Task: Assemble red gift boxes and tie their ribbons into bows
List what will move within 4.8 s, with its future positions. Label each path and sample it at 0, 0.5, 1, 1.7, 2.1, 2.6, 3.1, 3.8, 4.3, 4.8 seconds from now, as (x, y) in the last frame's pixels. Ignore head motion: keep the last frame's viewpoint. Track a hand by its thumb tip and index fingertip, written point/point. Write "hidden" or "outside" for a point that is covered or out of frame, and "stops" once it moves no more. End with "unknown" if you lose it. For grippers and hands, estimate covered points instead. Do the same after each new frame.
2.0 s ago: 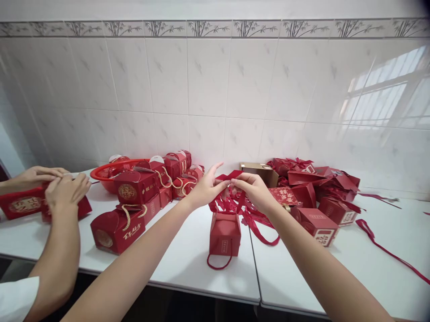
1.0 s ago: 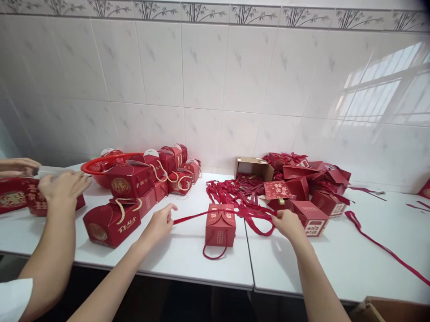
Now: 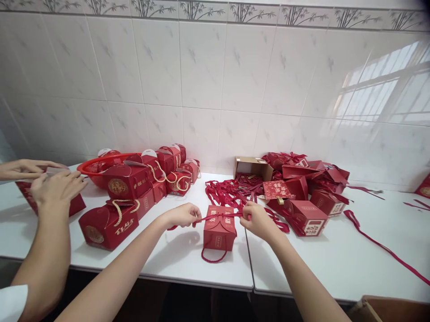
red gift box with red cord handle: (220, 229) (221, 247) (222, 241) (224, 243) (224, 238) (224, 237) (225, 239) (295, 229) (342, 222) (342, 222)
red satin ribbon: (220, 216) (221, 222) (225, 218) (225, 221) (223, 217) (224, 221) (225, 224) (296, 213) (344, 205) (344, 205)
red gift box with gold rope handle: (110, 224) (110, 224) (110, 224) (110, 224) (110, 224) (110, 224) (110, 224) (110, 224) (127, 232) (187, 237)
left hand: (206, 220)/(201, 220) (219, 221)/(225, 224) (217, 223)/(228, 220) (226, 224)/(227, 225) (214, 217)/(213, 221) (215, 217)/(208, 224) (211, 220)/(205, 226) (120, 227)/(108, 220) (122, 238)/(113, 227) (185, 230)/(183, 223)
right hand: (240, 217)/(248, 221) (220, 222)/(223, 230) (228, 224)/(228, 227) (230, 227)/(231, 229) (237, 223)/(238, 224) (242, 221)/(244, 222) (246, 227)/(245, 216) unknown

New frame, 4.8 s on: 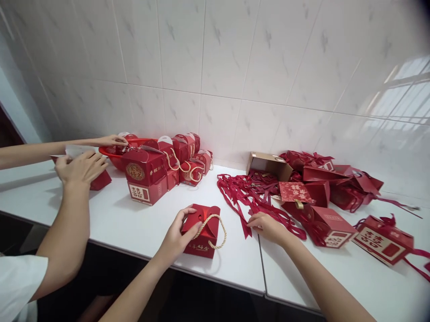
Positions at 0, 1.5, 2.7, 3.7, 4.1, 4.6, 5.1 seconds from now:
red gift box with gold rope handle: (201, 231) (212, 236) (212, 235) (210, 240) (210, 240) (213, 240) (216, 234)
red satin ribbon: (246, 224) (241, 219) (271, 193) (200, 210) (198, 214) (201, 212) (200, 217)
left hand: (199, 222)/(196, 214) (215, 217)/(220, 214) (205, 220)/(203, 213) (193, 210)/(190, 209) (201, 204)/(197, 214) (201, 207)/(198, 217) (184, 206)/(184, 210)
right hand: (255, 227)/(245, 230) (234, 213)/(234, 208) (292, 178)/(294, 174) (206, 211)/(202, 216) (204, 213)/(199, 215) (205, 211)/(201, 212) (235, 218)/(230, 210)

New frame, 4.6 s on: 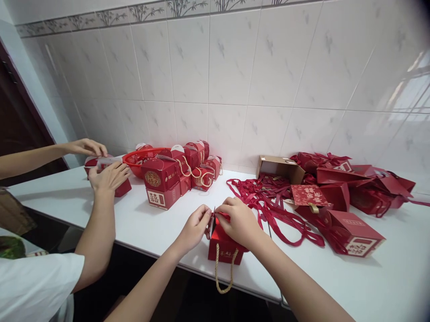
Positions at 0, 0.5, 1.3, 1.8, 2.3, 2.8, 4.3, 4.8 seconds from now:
red satin ribbon: (214, 215) (213, 219) (227, 223) (238, 213) (243, 211) (232, 215) (240, 208) (244, 203)
left hand: (214, 209)/(211, 219) (198, 209)/(198, 213) (207, 217)/(204, 217) (207, 213)/(202, 211) (209, 215)/(204, 212) (200, 218)/(191, 231) (205, 177)/(200, 168) (208, 157)/(221, 168)
right hand: (217, 214)/(213, 215) (246, 220)/(241, 213) (256, 231)/(255, 232) (295, 200)/(289, 197) (315, 191)/(309, 192) (295, 217)/(286, 209) (270, 175)/(269, 174) (265, 161)/(265, 162)

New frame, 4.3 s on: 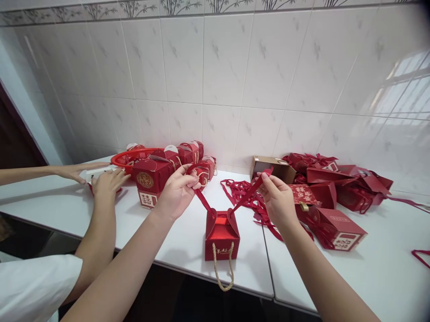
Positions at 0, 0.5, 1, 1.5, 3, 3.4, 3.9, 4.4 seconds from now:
red gift box with gold rope handle: (222, 237) (222, 237) (222, 237) (222, 237) (226, 244) (226, 251) (225, 250) (224, 244)
red satin ribbon: (234, 208) (237, 202) (222, 182) (221, 184) (224, 221) (226, 227) stops
left hand: (198, 178)/(194, 169) (202, 158)/(215, 168) (231, 184)/(220, 196) (216, 180)/(227, 188) (216, 220)/(220, 228) (217, 234)/(228, 232) (222, 232)/(225, 233) (205, 223)/(207, 228)
right hand: (262, 175)/(261, 174) (258, 161)/(258, 163) (227, 179)/(219, 177) (235, 186)/(221, 182) (237, 215)/(240, 227) (226, 232)/(229, 238) (230, 237)/(231, 236) (244, 230)/(247, 232)

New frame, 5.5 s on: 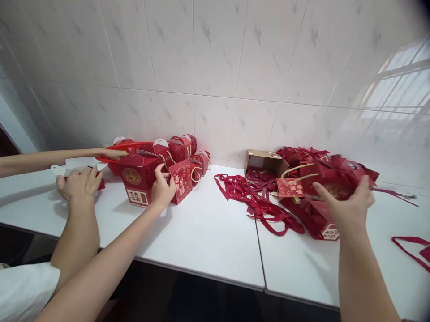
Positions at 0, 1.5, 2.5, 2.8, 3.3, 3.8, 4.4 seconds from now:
red gift box with gold rope handle: (329, 182) (353, 186) stops
red satin ribbon: (340, 167) (358, 176) stops
triangular red floral gift box: (179, 182) hidden (212, 195) (224, 160) (240, 156) (243, 158) (243, 165)
dark red handle strap: hidden hidden (269, 159) (273, 161) (255, 176) (253, 173) (255, 154)
right hand: (314, 186)/(365, 176) (255, 170)/(257, 168) (268, 152)/(266, 152) (274, 147)/(271, 147) (257, 161)/(255, 160) (255, 157)/(253, 156) (258, 152)/(257, 152)

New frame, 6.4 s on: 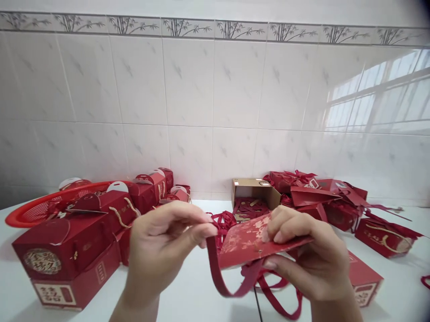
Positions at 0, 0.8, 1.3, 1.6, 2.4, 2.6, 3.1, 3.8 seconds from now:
triangular red floral gift box: (259, 239) (263, 236) (264, 231) (261, 232) (258, 227) (256, 227) (254, 229) (235, 218)
dark red handle strap: (227, 292) (221, 289) (242, 250) (242, 248) (244, 248) (242, 247) (232, 261) (229, 245)
left hand: (216, 224)/(211, 226) (249, 240)/(249, 239) (239, 236)/(256, 227) (238, 231)/(257, 227) (242, 235)/(249, 236) (237, 233)/(248, 238) (255, 279)/(258, 247) (223, 229)/(243, 238)
right hand: (263, 258)/(279, 249) (250, 261)/(266, 256) (260, 244)/(271, 242) (256, 245)/(267, 243) (261, 241)/(272, 238) (260, 242)/(270, 239) (257, 246)/(269, 244) (248, 230)/(240, 225)

